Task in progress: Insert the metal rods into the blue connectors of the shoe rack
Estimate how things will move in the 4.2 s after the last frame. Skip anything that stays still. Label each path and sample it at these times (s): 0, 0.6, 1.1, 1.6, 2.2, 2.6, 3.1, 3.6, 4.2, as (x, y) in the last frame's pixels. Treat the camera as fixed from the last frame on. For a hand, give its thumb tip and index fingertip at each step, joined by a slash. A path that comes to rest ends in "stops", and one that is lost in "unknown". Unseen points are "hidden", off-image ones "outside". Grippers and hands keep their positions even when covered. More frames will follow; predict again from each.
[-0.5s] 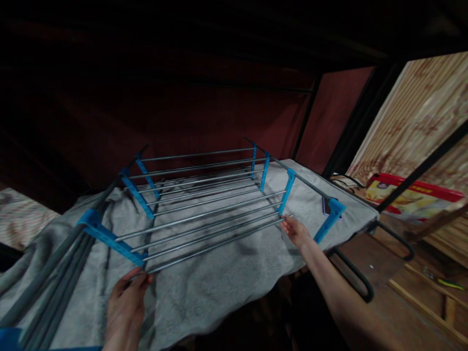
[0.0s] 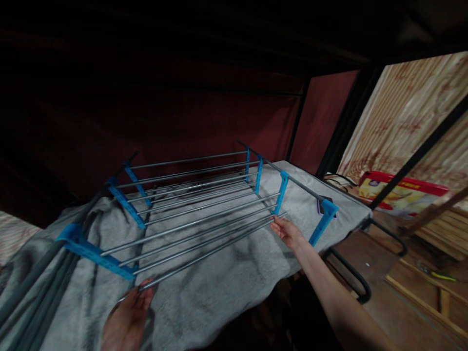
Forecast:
silver metal rod: (218, 247) (211, 253) (211, 252) (209, 251) (215, 244) (221, 226) (220, 217) (219, 216) (213, 214)
left hand: (144, 291)/(137, 288) (164, 276)/(161, 273) (177, 273)/(175, 266) (178, 270)/(175, 266) (182, 267)/(179, 262) (185, 255)/(179, 252) (192, 237)/(185, 235) (192, 235)/(186, 233) (191, 225)/(185, 226)
right hand: (273, 219)/(278, 217) (269, 222)/(274, 220) (266, 223)/(270, 224) (267, 220)/(271, 219) (268, 210)/(272, 215) (265, 194)/(270, 197) (267, 187)/(271, 188) (268, 186)/(271, 188) (271, 184)/(274, 188)

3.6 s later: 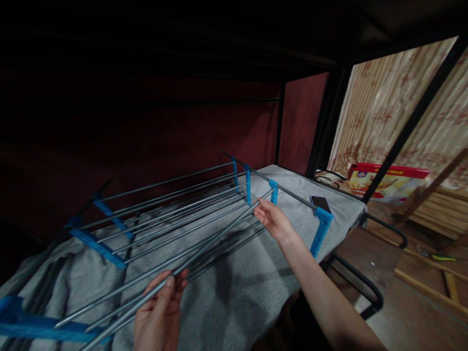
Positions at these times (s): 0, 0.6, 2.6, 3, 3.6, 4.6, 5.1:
silver metal rod: (206, 246) (198, 246) (198, 232) (202, 230) (192, 237) (197, 233) (199, 233)
left hand: (174, 277)/(168, 274) (170, 267)/(164, 268) (159, 249)/(159, 253) (138, 260)/(135, 262) (138, 274)/(138, 276) (31, 303)/(27, 305) (36, 307)/(25, 307)

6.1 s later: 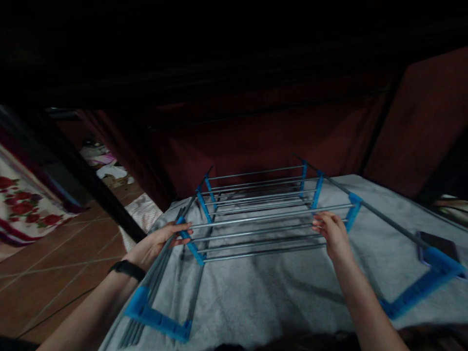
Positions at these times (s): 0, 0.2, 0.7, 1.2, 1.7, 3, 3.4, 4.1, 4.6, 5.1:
silver metal rod: hidden hidden hidden hidden hidden (143, 276) (183, 303) outside (269, 340) (270, 339)
left hand: (193, 226)/(188, 225) (190, 226)/(190, 223) (193, 210)/(192, 221) (194, 213)/(192, 221) (167, 237)/(173, 239) outside unknown
right hand: (318, 214)/(323, 215) (346, 216)/(359, 213) (346, 217)/(360, 201) (346, 217)/(358, 201) (345, 228)/(355, 220) (320, 312)/(315, 305) (317, 337)/(309, 321) (354, 308)/(358, 309) (351, 296)/(357, 298) (348, 302)/(359, 305)

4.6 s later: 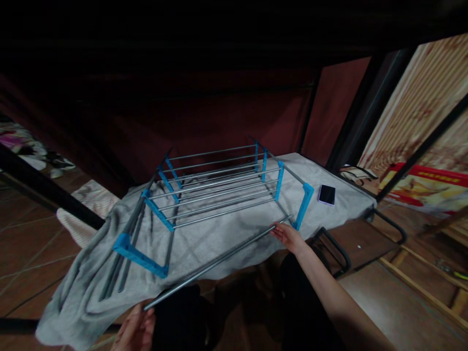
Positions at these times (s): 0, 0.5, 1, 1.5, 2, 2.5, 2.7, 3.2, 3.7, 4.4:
silver metal rod: (223, 257) (224, 257) (225, 253) (230, 251) (230, 251) (231, 249) (228, 250) (215, 258) (207, 257) (224, 183)
left hand: (145, 311)/(142, 307) (190, 280)/(187, 275) (201, 267)/(196, 272) (212, 257)/(209, 264) (209, 257)/(207, 264) (177, 270)/(180, 271) (165, 277)/(168, 274) (176, 276)/(175, 274) (215, 254)/(211, 254) (219, 235)/(222, 226)
right hand: (274, 224)/(276, 224) (273, 228)/(278, 227) (272, 228)/(275, 229) (271, 228)/(275, 229) (274, 229)/(276, 228) (275, 228)/(278, 226) (274, 228)/(276, 226) (266, 230)/(270, 230) (267, 241)/(271, 240) (255, 242)/(253, 242)

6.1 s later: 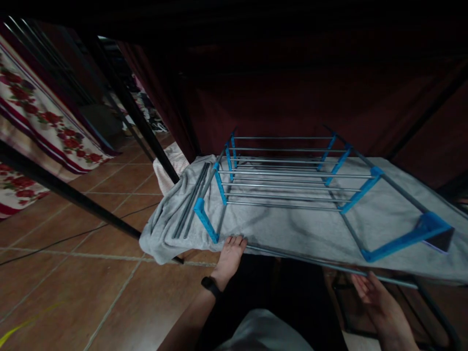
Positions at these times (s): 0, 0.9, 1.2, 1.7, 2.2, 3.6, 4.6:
silver metal rod: (311, 260) (293, 254) (291, 253) (270, 251) (276, 244) (289, 232) (285, 231)
left hand: (240, 247)/(248, 245) (224, 247)/(223, 243) (227, 244)/(224, 246) (218, 253)/(218, 246) unknown
right hand: (364, 274)/(365, 275) (345, 262)/(345, 261) (341, 257)/(344, 258) (331, 251)/(331, 254) (334, 238)/(335, 239) unknown

